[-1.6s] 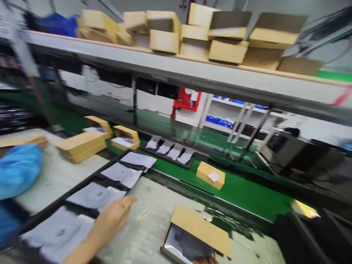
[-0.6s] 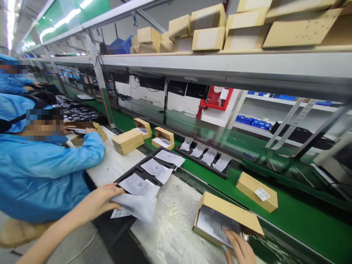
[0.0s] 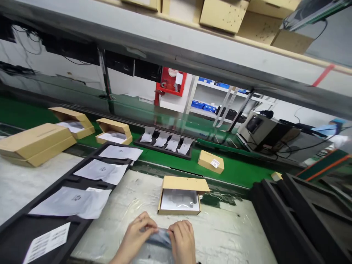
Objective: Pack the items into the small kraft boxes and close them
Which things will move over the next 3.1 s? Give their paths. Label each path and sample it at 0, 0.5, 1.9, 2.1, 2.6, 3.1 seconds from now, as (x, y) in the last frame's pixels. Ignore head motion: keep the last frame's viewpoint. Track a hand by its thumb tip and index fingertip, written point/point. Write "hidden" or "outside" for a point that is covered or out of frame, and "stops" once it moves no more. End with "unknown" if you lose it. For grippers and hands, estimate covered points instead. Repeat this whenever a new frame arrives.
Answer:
item in translucent white bag: (157, 242) (165, 240) (182, 230) (181, 225) (177, 198) (177, 196)
left hand: (157, 229)/(156, 232) (160, 239)/(168, 234) (172, 214)/(172, 221) (166, 208)/(168, 205) (172, 209)/(169, 195) (169, 210)/(168, 198)
right hand: (172, 231)/(170, 235) (168, 234)/(169, 238) (183, 242)/(182, 228) (187, 232)/(186, 220) (181, 200)/(177, 194) (180, 192)/(180, 188)

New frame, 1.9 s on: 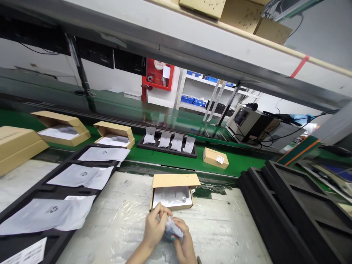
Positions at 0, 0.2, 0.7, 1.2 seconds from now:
item in translucent white bag: (173, 227) (172, 222) (168, 195) (168, 193)
left hand: (164, 212)/(164, 218) (156, 206)/(159, 203) (164, 207)/(160, 193) (161, 208)/(159, 196)
right hand: (175, 238)/(174, 224) (180, 227)/(178, 216) (172, 196)/(169, 191) (171, 188)/(171, 185)

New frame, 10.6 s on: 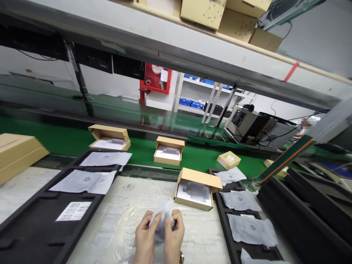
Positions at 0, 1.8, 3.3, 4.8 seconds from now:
small kraft box: (196, 189) hidden (179, 225) (182, 205)

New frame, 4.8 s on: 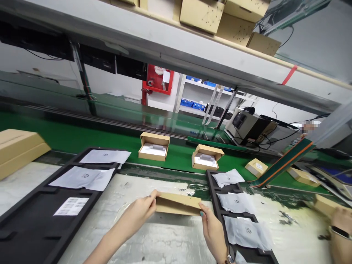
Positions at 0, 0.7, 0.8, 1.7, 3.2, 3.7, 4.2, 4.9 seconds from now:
small kraft box: (178, 205) (177, 200) (176, 200) (177, 202) (175, 206) hidden hidden (195, 156)
small kraft box: (207, 158) (207, 158) (207, 158) (207, 158) (207, 158) (207, 158) (239, 157) (221, 147)
small kraft box: (154, 147) (154, 147) (154, 147) (154, 147) (178, 147) (155, 144) stops
white barcode label: (71, 206) (71, 206) (71, 206) (71, 206) hidden hidden hidden (195, 152)
left hand: (154, 202)/(159, 198) (155, 193)/(161, 181) (155, 192)/(160, 181) (156, 200)/(162, 197) unknown
right hand: (204, 215)/(200, 204) (202, 205)/(198, 197) (202, 206)/(198, 196) (197, 214)/(196, 207) (183, 153)/(185, 152) (168, 153)/(170, 149) (224, 164)/(227, 161) (210, 162)/(205, 157)

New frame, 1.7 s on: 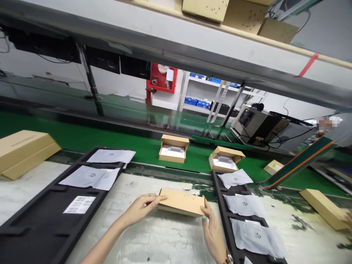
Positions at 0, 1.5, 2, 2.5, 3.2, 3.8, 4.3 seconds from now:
small kraft box: (181, 202) (179, 206) hidden hidden (200, 156) stops
small kraft box: (226, 160) (226, 160) (226, 160) (246, 159) (227, 148) (176, 190) (175, 185)
item in translucent white bag: (91, 177) (91, 177) (91, 177) (91, 177) (91, 177) (98, 179) (138, 229)
small kraft box: (174, 149) (182, 147) (158, 144) stops
white barcode label: (79, 205) hidden hidden hidden (200, 152) stops
right hand: (203, 216)/(201, 208) (187, 152)/(190, 151) (173, 152)/(174, 148) (230, 164)/(233, 160) (215, 162)/(210, 156) (158, 200)/(156, 190) (160, 201)/(156, 202)

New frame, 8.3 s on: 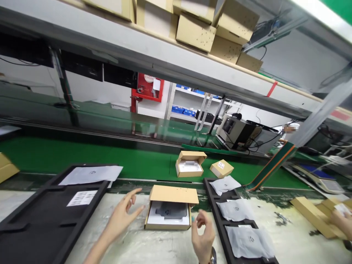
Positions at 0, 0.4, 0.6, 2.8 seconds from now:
small kraft box: (171, 208) (170, 219) (169, 222) hidden
left hand: (145, 206)/(141, 189) (145, 232)/(154, 207) (142, 244)/(151, 217) unknown
right hand: (193, 215)/(197, 204) (193, 233)/(189, 209) (192, 245)/(186, 217) unknown

